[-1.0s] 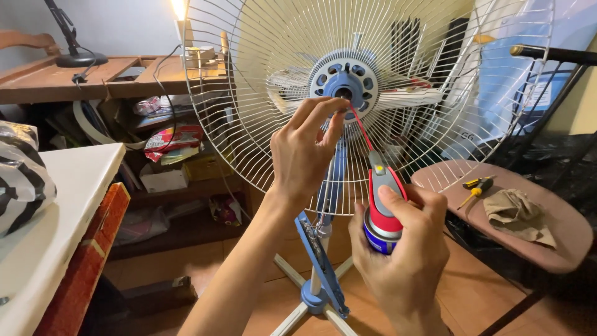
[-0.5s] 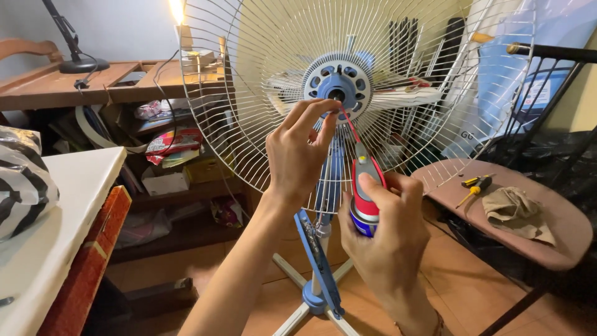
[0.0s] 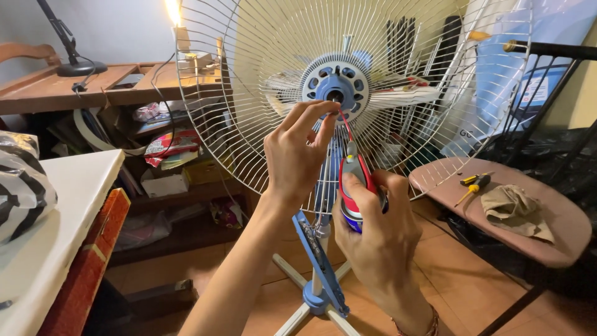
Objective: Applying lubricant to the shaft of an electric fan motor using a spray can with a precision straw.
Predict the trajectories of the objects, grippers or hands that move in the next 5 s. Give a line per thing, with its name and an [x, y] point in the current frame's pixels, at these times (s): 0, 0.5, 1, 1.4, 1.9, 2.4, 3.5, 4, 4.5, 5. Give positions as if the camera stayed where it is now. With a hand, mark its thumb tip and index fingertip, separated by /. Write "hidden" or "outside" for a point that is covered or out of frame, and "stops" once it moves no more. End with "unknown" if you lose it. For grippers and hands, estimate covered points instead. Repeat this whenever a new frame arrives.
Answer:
blue WD-40 spray can with red cap and straw: [357, 213] [368, 227] [359, 212] [374, 217] [377, 212] [386, 208] [388, 211] [412, 232] [408, 223] [424, 239]
left hand: [336, 114]/[339, 108] [334, 113]/[336, 105] [336, 114]/[337, 106] [334, 114]/[335, 106] [334, 115]/[335, 107] [335, 116]/[335, 107] [336, 115]/[337, 106] [340, 112]/[335, 104] [334, 117]/[339, 97] [326, 167]/[343, 126]
right hand: [347, 188]/[347, 177] [352, 201]/[364, 188] [347, 190]/[355, 176] [354, 193]/[373, 174] [352, 187]/[378, 166] [358, 183]/[387, 156] [362, 181]/[394, 158] [383, 202]/[426, 178] [385, 191]/[423, 171] [398, 207]/[454, 182]

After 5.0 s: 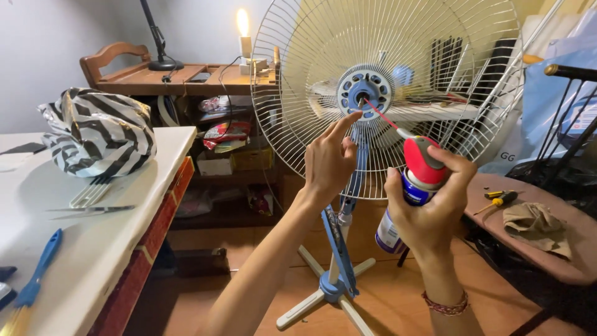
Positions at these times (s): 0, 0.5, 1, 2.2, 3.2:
blue WD-40 spray can with red cap and straw: [410, 194] [413, 200] [369, 187] [58, 187] [79, 186]
left hand: [348, 144]/[363, 114] [387, 232]/[400, 168] [369, 230]/[353, 166] [127, 246]/[11, 221] [338, 140]/[338, 129]
right hand: [393, 169]/[432, 151] [415, 178]/[450, 154] [373, 195]/[420, 163] [27, 194]/[63, 150] [338, 156]/[341, 137]

